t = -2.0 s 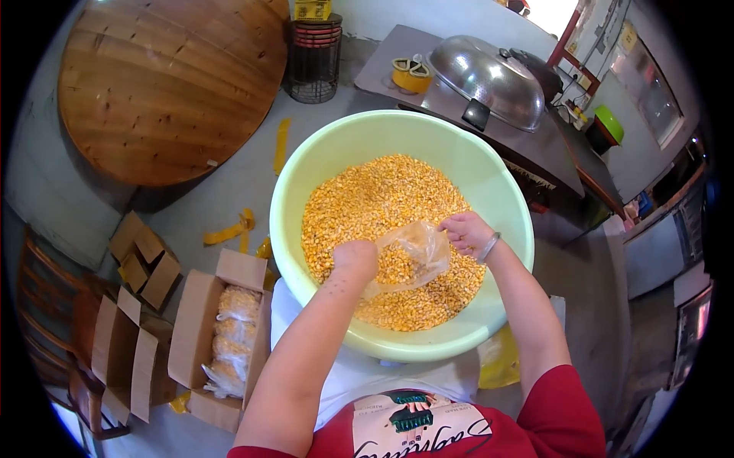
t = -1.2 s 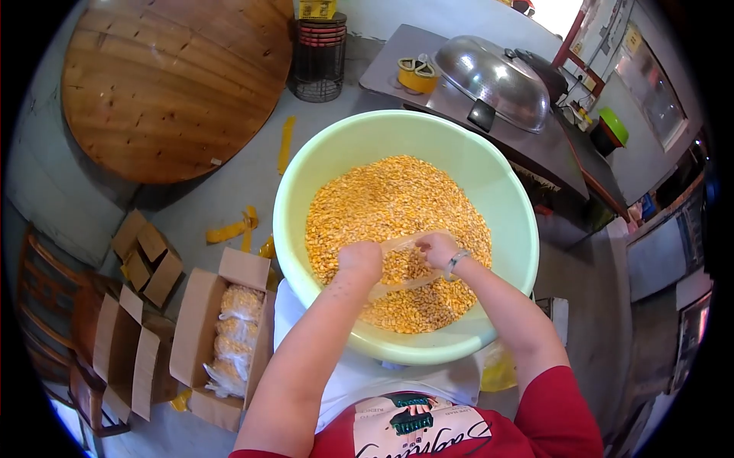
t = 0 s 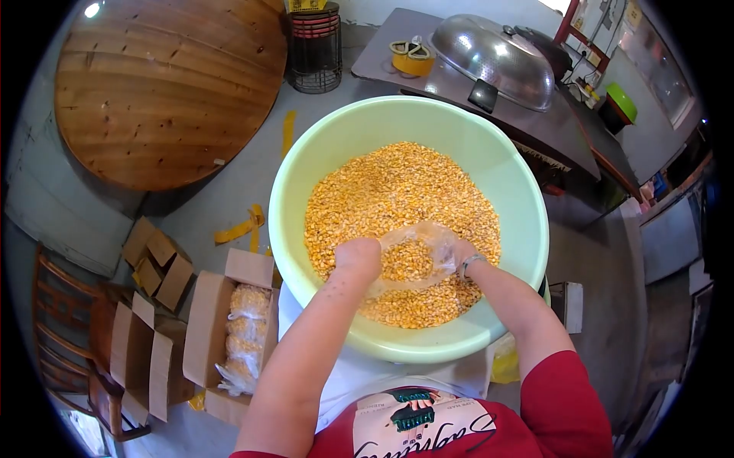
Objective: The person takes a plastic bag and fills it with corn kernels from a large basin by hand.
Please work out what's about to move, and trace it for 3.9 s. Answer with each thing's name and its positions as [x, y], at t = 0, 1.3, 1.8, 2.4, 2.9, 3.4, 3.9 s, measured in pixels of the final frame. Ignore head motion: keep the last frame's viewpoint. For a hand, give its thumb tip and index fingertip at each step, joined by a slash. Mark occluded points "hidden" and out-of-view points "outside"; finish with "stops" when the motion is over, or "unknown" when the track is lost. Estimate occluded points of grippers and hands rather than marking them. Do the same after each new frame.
right hand: [439, 253]/[441, 252] [391, 246]/[388, 251] [456, 232]/[454, 229] [428, 261]/[437, 252] [460, 205]/[458, 214] [408, 239]/[413, 247] [440, 235]/[433, 230]

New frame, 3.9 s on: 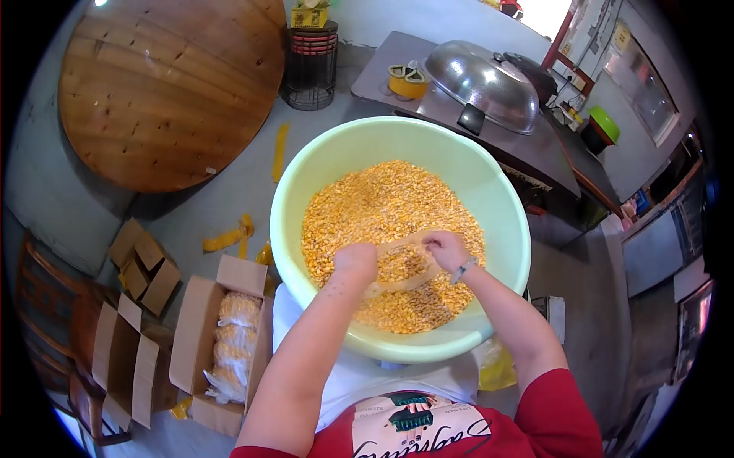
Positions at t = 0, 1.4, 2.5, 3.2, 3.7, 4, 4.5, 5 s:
clear plastic bag: [401, 263] [401, 272] [436, 297] [433, 305] [418, 321] [417, 309] [414, 295] [424, 302]
left hand: [368, 265]/[368, 262] [367, 271]/[362, 264] [436, 295]/[440, 271] [419, 291]/[418, 279] [442, 295]/[441, 286] [445, 282]/[445, 255] [401, 261]/[402, 257] [430, 289]/[429, 276]
right hand: [430, 246]/[424, 241] [434, 265]/[440, 267] [449, 300]/[450, 297] [450, 260]/[442, 269] [418, 325]/[411, 309] [415, 282]/[421, 297] [434, 254]/[417, 272] [428, 257]/[419, 268]

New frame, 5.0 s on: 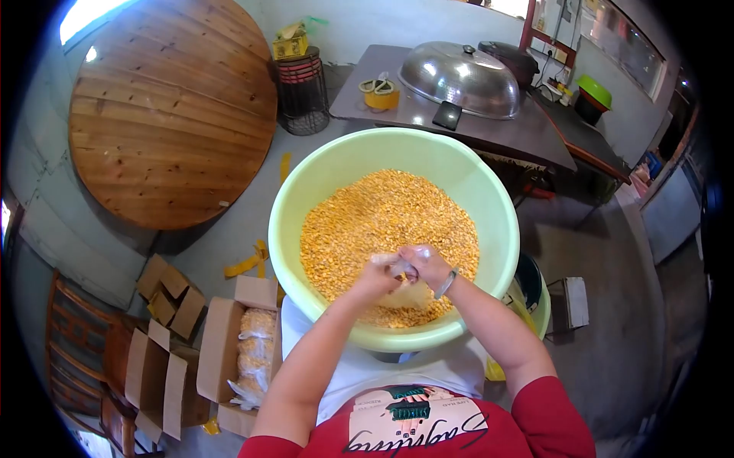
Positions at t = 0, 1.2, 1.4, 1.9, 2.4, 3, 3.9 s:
clear plastic bag: [404, 292] [393, 287] [393, 290] [393, 291] [396, 292] [402, 302] [374, 277]
left hand: [407, 280]/[408, 268] [376, 260]/[372, 260] [369, 269]/[366, 270] [360, 269]/[357, 268] [400, 266]/[394, 250] [399, 289]/[395, 288] [366, 237]/[374, 244]
right hand: [401, 250]/[396, 262] [401, 252]/[397, 255] [406, 254]/[410, 261] [413, 257]/[415, 260] [395, 267]/[391, 270] [397, 278]/[400, 281] [405, 259]/[402, 252]

